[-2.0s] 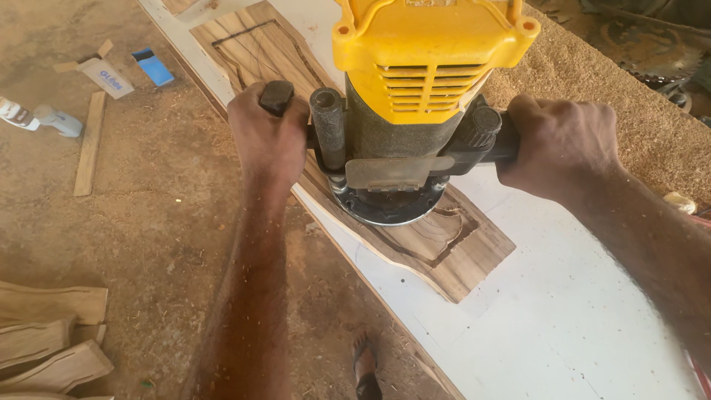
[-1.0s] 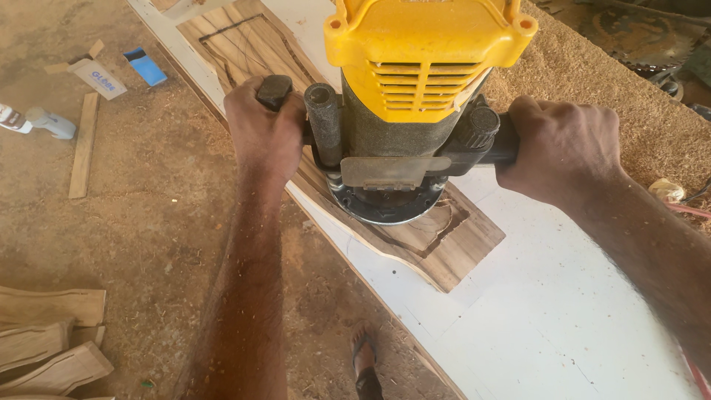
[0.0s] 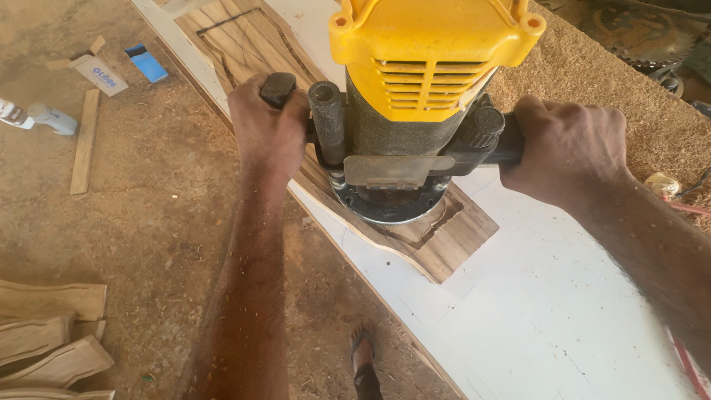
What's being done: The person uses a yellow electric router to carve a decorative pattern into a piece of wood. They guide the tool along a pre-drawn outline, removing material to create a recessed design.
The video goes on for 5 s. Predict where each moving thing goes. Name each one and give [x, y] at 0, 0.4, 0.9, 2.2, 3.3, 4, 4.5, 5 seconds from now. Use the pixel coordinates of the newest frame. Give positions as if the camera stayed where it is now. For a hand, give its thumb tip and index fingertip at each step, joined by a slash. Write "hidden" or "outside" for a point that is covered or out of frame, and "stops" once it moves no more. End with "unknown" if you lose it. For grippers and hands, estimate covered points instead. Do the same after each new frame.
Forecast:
yellow electric router: [409, 109] [411, 113] [420, 118] [447, 134] [473, 144] [493, 144] [482, 144] [465, 141]
left hand: [300, 99]/[295, 97] [302, 102]/[298, 107] [307, 110]/[304, 112] [320, 142]/[316, 153] [343, 173]/[343, 186] [354, 165]/[350, 172] [341, 153]/[338, 160] [331, 151]/[328, 158]
right hand: [514, 143]/[526, 132] [520, 147]/[532, 138] [525, 147]/[542, 143] [545, 144]/[558, 147] [574, 138]/[570, 92] [594, 149]/[598, 119] [569, 150]/[587, 142] [558, 154]/[563, 136]

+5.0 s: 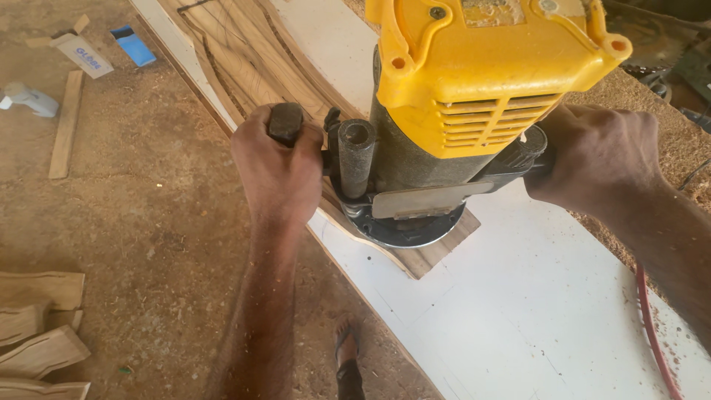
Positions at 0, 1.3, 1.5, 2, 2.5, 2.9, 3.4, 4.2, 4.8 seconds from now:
yellow electric router: [447, 131] [410, 112] [415, 115] [423, 127] [437, 138] [450, 142] [465, 141] [456, 118] [408, 91]
left hand: [308, 135]/[304, 143] [281, 113]/[272, 130] [283, 122]/[271, 140] [290, 138]/[282, 156] [299, 154]/[291, 173] [310, 166]/[303, 186] [325, 173]/[323, 189] [321, 134]/[316, 149] [280, 104]/[276, 120]
right hand: [540, 149]/[546, 131] [509, 127]/[518, 120] [515, 133]/[526, 121] [522, 116]/[527, 115] [535, 134]/[543, 128] [554, 133]/[568, 138] [547, 128]/[525, 71] [539, 126]/[541, 111] [501, 124]/[512, 108]

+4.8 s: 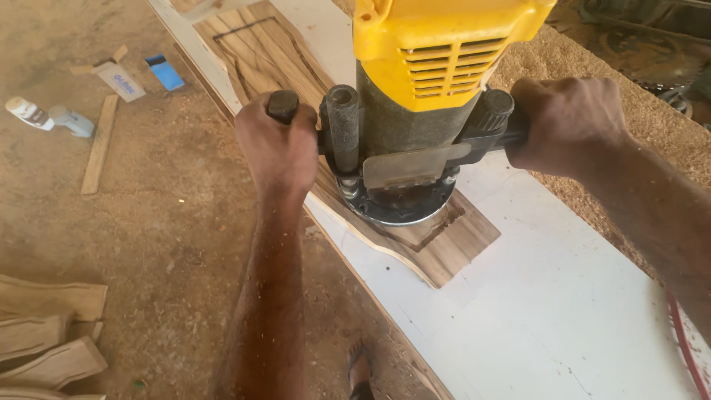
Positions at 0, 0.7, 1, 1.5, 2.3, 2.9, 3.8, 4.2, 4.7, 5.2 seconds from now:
yellow electric router: [424, 104] [402, 95] [393, 94] [394, 101] [415, 107] [420, 101] [415, 102] [408, 103] [404, 103] [400, 103]
left hand: [301, 116]/[298, 131] [290, 104]/[285, 112] [285, 101]/[280, 109] [283, 111]/[278, 119] [292, 121]/[288, 132] [297, 108]/[292, 120] [292, 111]/[288, 125] [288, 113]/[285, 123] stops
right hand: [517, 137]/[528, 122] [503, 130]/[512, 119] [496, 125]/[506, 119] [497, 132]/[508, 125] [503, 127]/[510, 116] [513, 135]/[522, 126] [508, 136]/[515, 122] [504, 132]/[515, 121] stops

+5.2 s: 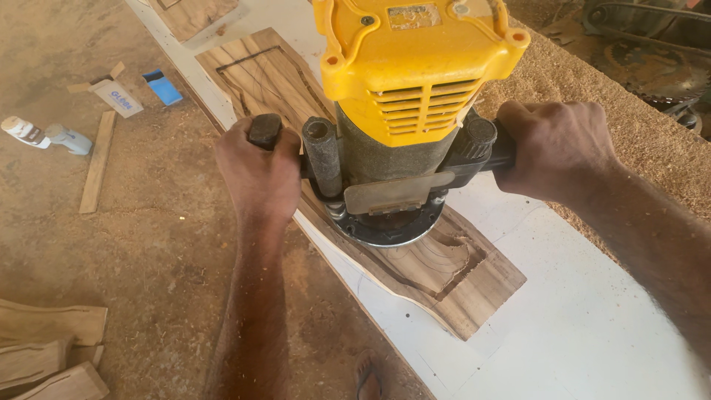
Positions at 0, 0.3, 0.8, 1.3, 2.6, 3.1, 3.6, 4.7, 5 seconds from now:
yellow electric router: [404, 126] [405, 124] [404, 124] [401, 126] [372, 134] [368, 138] [387, 139] [398, 141] [401, 142]
left hand: [285, 140]/[284, 153] [285, 139]/[281, 153] [284, 138]/[281, 153] [283, 139]/[278, 152] [264, 138]/[259, 162] [267, 133]/[259, 167] [269, 140]/[264, 163] [277, 143]/[271, 165] [280, 145]/[276, 162]
right hand: [506, 155]/[514, 141] [506, 151]/[514, 141] [505, 149]/[515, 142] [507, 154]/[514, 144] [489, 165]/[496, 151] [492, 156]/[498, 150] [502, 156]/[508, 150] [509, 151]/[518, 152] [510, 156]/[519, 151]

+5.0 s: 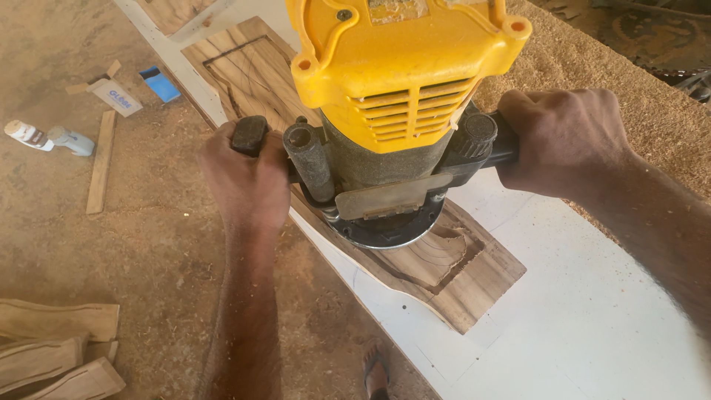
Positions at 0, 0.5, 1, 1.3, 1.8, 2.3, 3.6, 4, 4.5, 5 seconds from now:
yellow electric router: [397, 128] [398, 130] [398, 132] [399, 133] [403, 135] [417, 141] [435, 102] [445, 95] [440, 88] [434, 96]
left hand: [272, 140]/[270, 157] [273, 142]/[271, 159] [273, 144]/[269, 162] [274, 147]/[269, 163] [275, 150]/[272, 167] [286, 155]/[281, 172] [303, 122]/[304, 132] [312, 122]/[312, 123] [313, 113]/[315, 119] [313, 111]/[311, 118]
right hand: [511, 136]/[520, 130] [511, 135]/[522, 132] [510, 134]/[521, 134] [511, 137]/[521, 137] [510, 132]/[526, 137] [530, 135]/[528, 136] [534, 124]/[546, 123] [538, 125]/[539, 106] [531, 127]/[541, 121] [528, 132]/[544, 132]

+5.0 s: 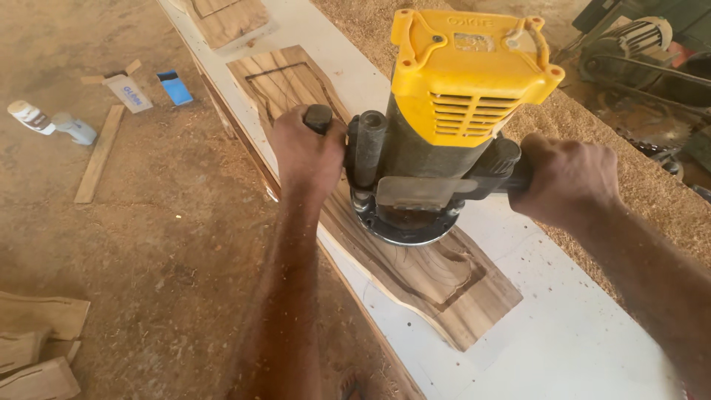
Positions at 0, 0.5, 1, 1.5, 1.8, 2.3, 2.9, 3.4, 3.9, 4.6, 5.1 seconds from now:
yellow electric router: [442, 129] [434, 128] [428, 132] [420, 138] [407, 144] [424, 149] [432, 151] [448, 160] [463, 171] [467, 187] [471, 191]
left hand: [333, 128]/[331, 134] [328, 125]/[325, 136] [323, 125]/[316, 140] [311, 141]/[307, 152] [298, 146]/[294, 160] [307, 147]/[306, 161] [323, 137]/[317, 149] [352, 122]/[345, 140] [367, 124]/[356, 150] [373, 135]/[362, 159] [369, 140]/[358, 169]
right hand: [520, 172]/[534, 173] [512, 179]/[522, 169] [508, 186]/[519, 168] [504, 180]/[516, 172] [498, 179]/[508, 172] [514, 179]/[517, 175] [522, 190]/[531, 184] [535, 206]/[545, 204] [547, 231]/[559, 226] [560, 249]/[573, 248] [569, 238]/[578, 247]

